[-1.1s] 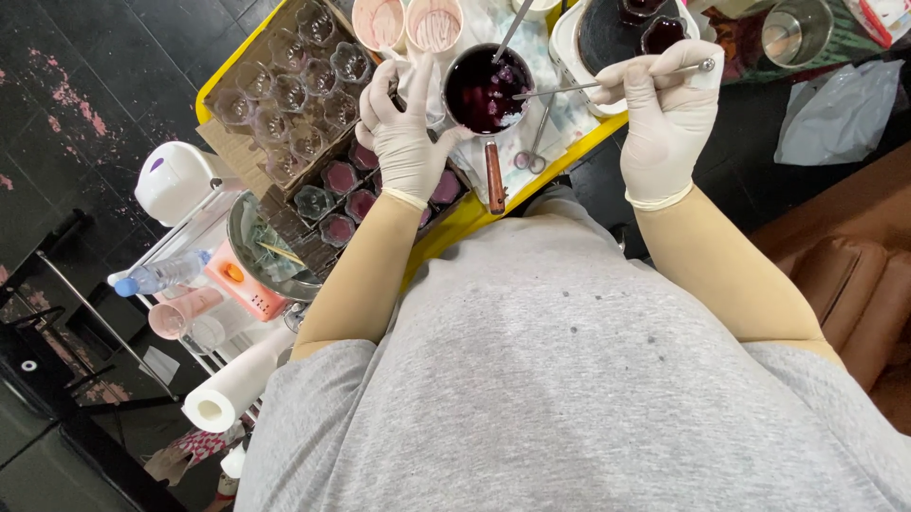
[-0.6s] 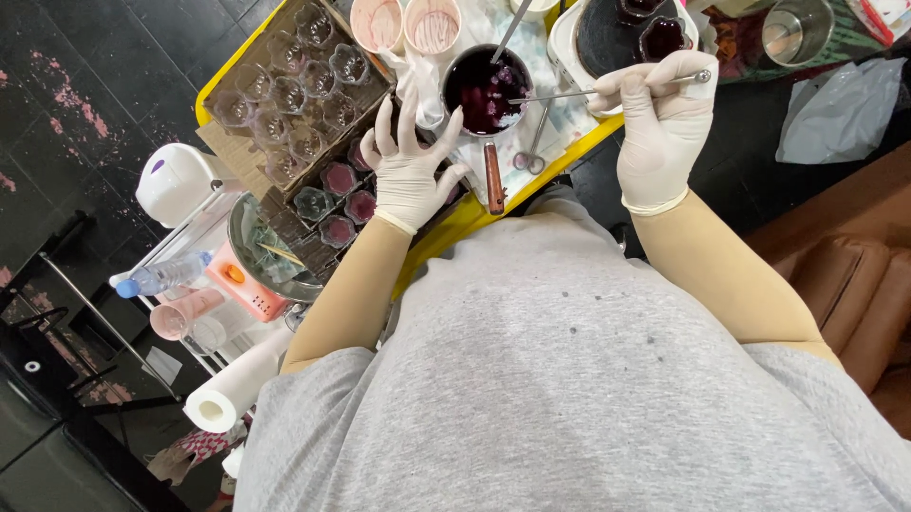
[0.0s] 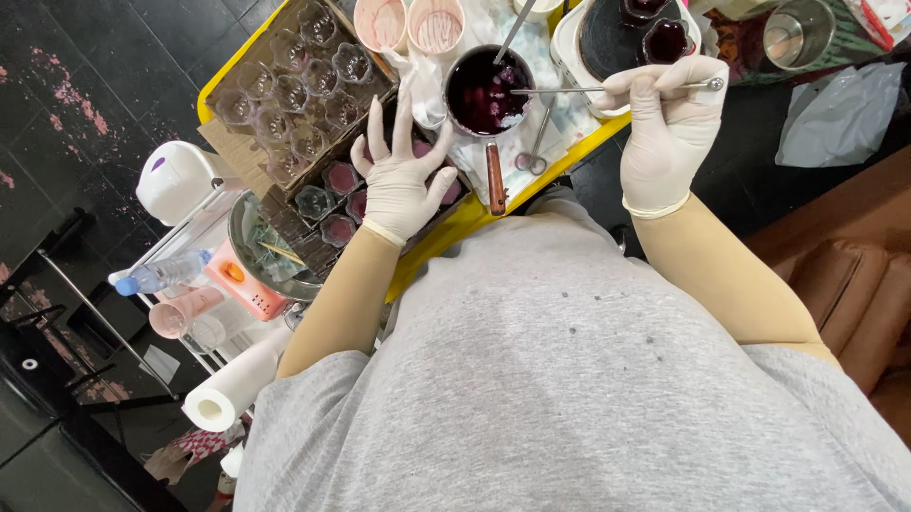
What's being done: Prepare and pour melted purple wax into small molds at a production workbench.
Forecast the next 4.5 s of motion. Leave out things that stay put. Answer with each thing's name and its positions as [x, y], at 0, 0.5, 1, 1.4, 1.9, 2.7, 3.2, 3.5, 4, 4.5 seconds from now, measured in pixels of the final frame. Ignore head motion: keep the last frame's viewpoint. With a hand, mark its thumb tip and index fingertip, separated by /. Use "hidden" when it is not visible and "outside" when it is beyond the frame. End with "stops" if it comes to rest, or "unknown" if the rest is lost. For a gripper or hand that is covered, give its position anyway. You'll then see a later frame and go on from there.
thin metal stirring rod: [612, 88] [773, 97] [714, 120] [705, 102] [711, 84] [687, 96] [680, 101] [676, 104] [675, 109] [649, 137]
small faceted mold of dark purple wax: [666, 43] [666, 43] [666, 43] [666, 43] [630, 56] [615, 77] [619, 81] [619, 83] [614, 86] [597, 104]
left hand: [453, 175]/[453, 132] [429, 154]/[434, 129] [458, 172]/[450, 140] [458, 176]/[450, 147] [457, 175]/[449, 144] [463, 174]/[454, 144] [467, 175]/[458, 145] stops
right hand: [641, 78]/[659, 90] [806, 120]/[834, 100] [630, 126]/[673, 80] [613, 123]/[650, 61] [615, 122]/[633, 64] [599, 138]/[620, 86] [599, 138]/[624, 93] [598, 134]/[621, 95] [594, 136]/[618, 97] [566, 161]/[594, 123]

